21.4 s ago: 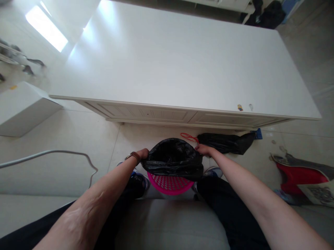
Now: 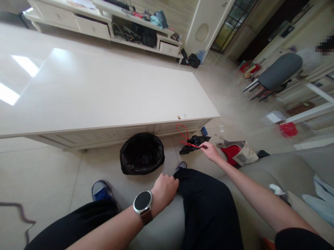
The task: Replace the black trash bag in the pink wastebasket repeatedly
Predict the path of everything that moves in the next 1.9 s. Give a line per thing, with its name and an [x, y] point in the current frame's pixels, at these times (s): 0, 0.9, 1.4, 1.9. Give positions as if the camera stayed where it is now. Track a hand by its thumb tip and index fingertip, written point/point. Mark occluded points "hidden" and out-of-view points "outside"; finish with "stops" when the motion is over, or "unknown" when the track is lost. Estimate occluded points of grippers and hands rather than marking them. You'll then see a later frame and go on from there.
black trash bag: [194, 144] [195, 148] [196, 153] [204, 149]
left hand: [173, 187]/[174, 187] [196, 160]/[198, 155] [190, 164]/[190, 166] [179, 153]/[180, 154]
right hand: [201, 148]/[199, 148] [207, 154]/[209, 154] [205, 158]/[204, 158] [233, 148]/[233, 148]

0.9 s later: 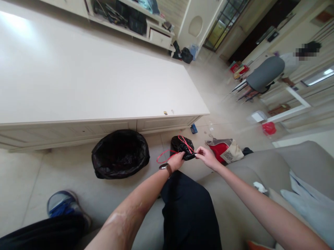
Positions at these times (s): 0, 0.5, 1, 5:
black trash bag: [182, 147] [184, 153] [193, 148] hidden
left hand: [183, 160]/[185, 154] [176, 165]/[177, 166] [164, 153]/[166, 154] [139, 202]/[143, 196]
right hand: [195, 154]/[197, 154] [193, 158]/[192, 157] [221, 147]/[221, 146] unknown

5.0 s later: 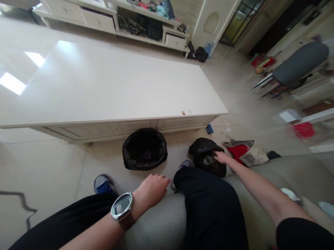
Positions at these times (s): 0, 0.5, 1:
clear plastic bottle with green label: [209, 160] [222, 147] [149, 146]
left hand: [164, 189]/[167, 186] [159, 199]/[161, 195] [155, 200]/[158, 201]

